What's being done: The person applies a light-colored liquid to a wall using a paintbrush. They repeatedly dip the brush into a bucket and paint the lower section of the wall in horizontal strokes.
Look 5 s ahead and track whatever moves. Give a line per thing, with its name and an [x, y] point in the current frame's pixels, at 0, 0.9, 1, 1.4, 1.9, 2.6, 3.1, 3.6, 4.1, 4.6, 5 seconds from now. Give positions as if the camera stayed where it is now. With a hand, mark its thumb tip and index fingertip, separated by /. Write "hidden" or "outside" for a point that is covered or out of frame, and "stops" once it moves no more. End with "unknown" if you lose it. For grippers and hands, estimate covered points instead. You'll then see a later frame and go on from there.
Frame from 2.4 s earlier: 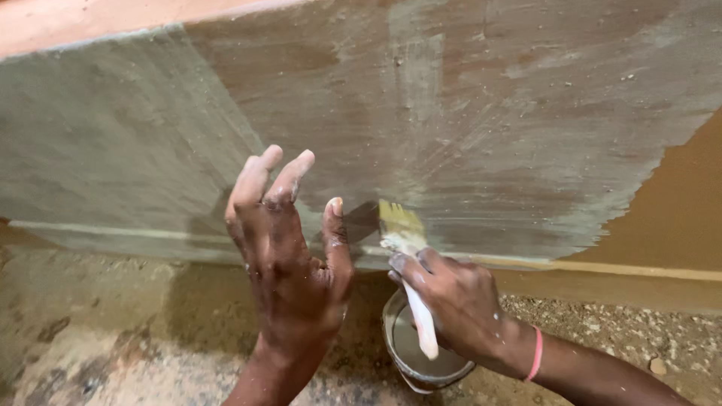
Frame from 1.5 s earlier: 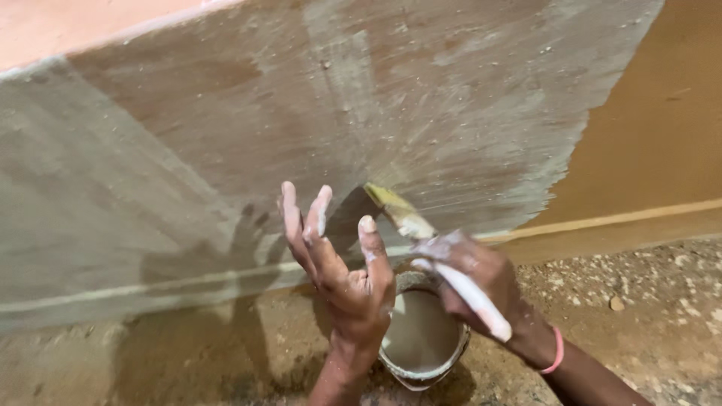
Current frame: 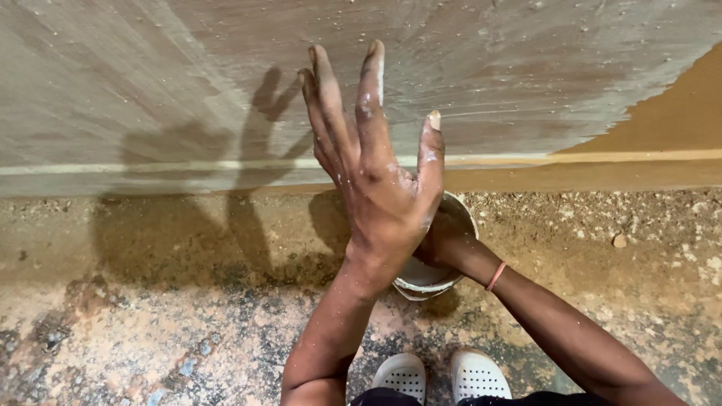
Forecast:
paintbrush with pale handle and yellow bristles: hidden [542, 183] [520, 202] [549, 214] [508, 216] [615, 211] outside [545, 217] [505, 227] [511, 229] [509, 237]
left hand: [432, 122]/[369, 67] [439, 136]/[371, 58] [441, 136]/[373, 58] [433, 137]/[362, 62] [440, 137]/[381, 68] [450, 133]/[392, 66] [457, 134]/[402, 67] [387, 116]/[343, 78] [392, 123]/[346, 79] [387, 122]/[345, 83] [384, 122]/[339, 84]
right hand: [407, 244]/[409, 217] [543, 170]/[540, 187] [528, 189]/[517, 192] [544, 211]/[540, 216] [528, 192]/[508, 204] [599, 213]/[603, 201] outside [556, 237]/[553, 222] [505, 239]/[504, 229] [512, 240]/[509, 233] [517, 248]/[513, 239]

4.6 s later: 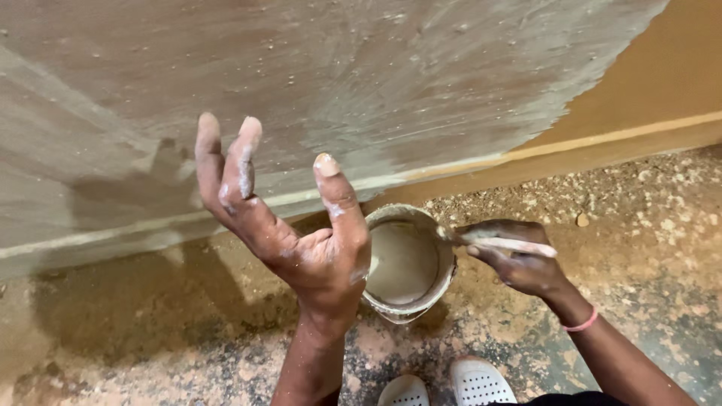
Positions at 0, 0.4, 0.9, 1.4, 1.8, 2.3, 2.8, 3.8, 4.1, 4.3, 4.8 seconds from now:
paintbrush with pale handle and yellow bristles: [472, 239] [471, 247] [517, 236] [716, 126] [633, 158] [671, 169] [497, 189] [575, 166] [410, 218] [385, 228] [605, 176]
left hand: [319, 167]/[262, 137] [315, 169]/[254, 141] [314, 178]/[249, 147] [314, 178]/[246, 147] [313, 179]/[248, 148] [311, 178]/[246, 147] [311, 180]/[244, 148] [270, 192]/[220, 156] [262, 197]/[209, 160] [270, 196]/[218, 158] [318, 183]/[283, 145]
right hand: [474, 250]/[471, 243] [480, 257]/[475, 249] [516, 242]/[511, 234] [683, 147]/outside [618, 176]/[633, 172] [642, 210]/[669, 210] [495, 226]/[499, 208] [538, 201]/[550, 187] [401, 234]/[394, 222] [387, 244]/[381, 235] [565, 195]/[564, 200]

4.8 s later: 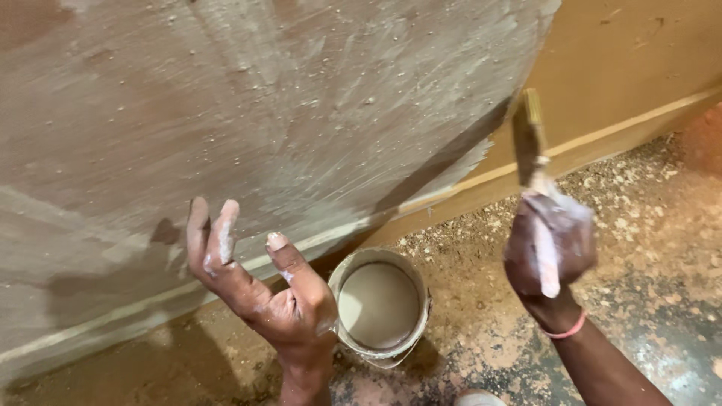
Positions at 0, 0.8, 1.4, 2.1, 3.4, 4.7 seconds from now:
paintbrush with pale handle and yellow bristles: [539, 189] [485, 219] [522, 213] [488, 219] [516, 227] [434, 234]
left hand: [275, 241]/[236, 215] [267, 246]/[225, 222] [253, 250]/[209, 232] [334, 242]/[297, 201] [326, 241]/[290, 205] [304, 251]/[267, 223]
right hand: [511, 211]/[511, 216] [474, 229]/[477, 230] [504, 227]/[514, 222] [485, 237]/[485, 229] [501, 237]/[504, 234] [432, 246]/[429, 243]

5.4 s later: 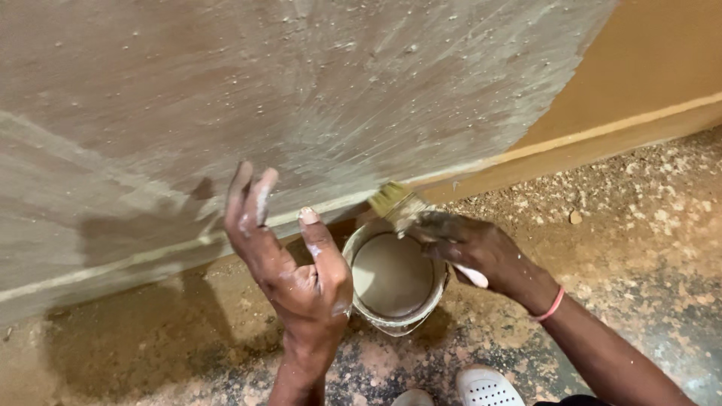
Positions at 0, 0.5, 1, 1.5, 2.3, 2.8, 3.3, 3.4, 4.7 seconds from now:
paintbrush with pale handle and yellow bristles: [426, 231] [432, 267] [371, 276] [430, 239] [488, 208] [469, 225] [476, 228] [478, 229] [507, 216]
left hand: [304, 214]/[274, 179] [313, 275]/[314, 243] [318, 285]/[322, 242] [349, 269]/[340, 227] [365, 285]/[363, 218] [346, 265]/[330, 212] [345, 264]/[333, 213] [345, 264]/[332, 213] [269, 227]/[211, 186]
right hand: [444, 248]/[425, 246] [477, 267]/[420, 273] [376, 299]/[369, 289] [424, 244]/[419, 244] [487, 201]/[487, 206] [475, 188]/[479, 222] [483, 215]/[476, 220] [487, 216]/[480, 220] [511, 212]/[512, 214]

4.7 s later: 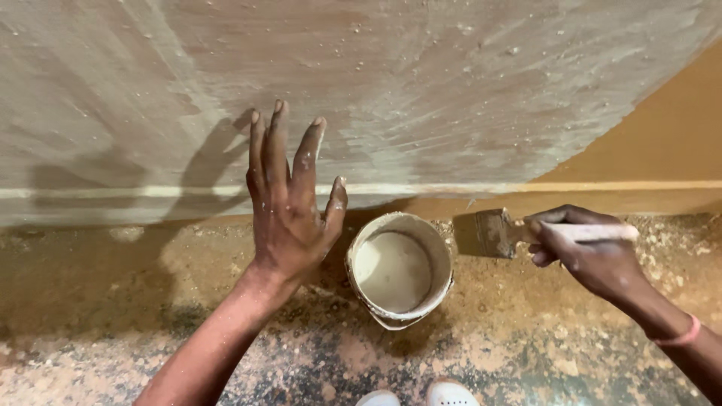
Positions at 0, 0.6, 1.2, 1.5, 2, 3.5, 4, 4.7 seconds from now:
paintbrush with pale handle and yellow bristles: [532, 232] [469, 111] [388, 230] [414, 172] [387, 186] [407, 218] [544, 138] [463, 130]
left hand: [337, 180]/[314, 123] [342, 161]/[295, 96] [320, 173]/[281, 109] [317, 177]/[285, 113] [309, 178]/[275, 114] [308, 172]/[284, 113] [306, 172]/[281, 114] [291, 175]/[266, 116]
right hand: [538, 229]/[535, 232] [453, 168]/[469, 125] [409, 234]/[380, 225] [424, 204]/[414, 176] [385, 187]/[375, 170] [413, 243]/[401, 227] [527, 165]/[533, 133] [447, 154]/[454, 124]

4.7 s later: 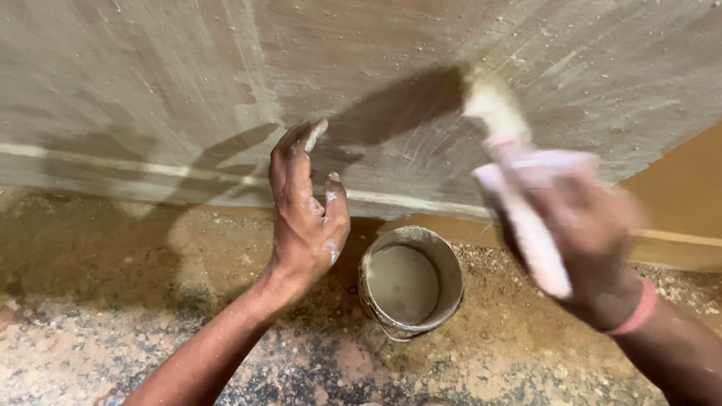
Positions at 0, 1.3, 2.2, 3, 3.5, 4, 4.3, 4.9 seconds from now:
paintbrush with pale handle and yellow bristles: [510, 164] [393, 237] [417, 239] [714, 162] [433, 286] [405, 283] [417, 290] [481, 344]
left hand: [331, 181]/[320, 123] [332, 181]/[323, 126] [334, 188]/[329, 131] [360, 186]/[366, 132] [352, 197]/[351, 154] [355, 321]/[356, 277] [361, 320]/[364, 267] [366, 301]/[384, 249]
right hand: [489, 184]/[503, 157] [401, 240]/[383, 223] [423, 260]/[410, 235] [704, 230]/[699, 218] [445, 286]/[415, 274] [405, 295]/[398, 285] [414, 300]/[405, 295] [506, 372]/[475, 350]

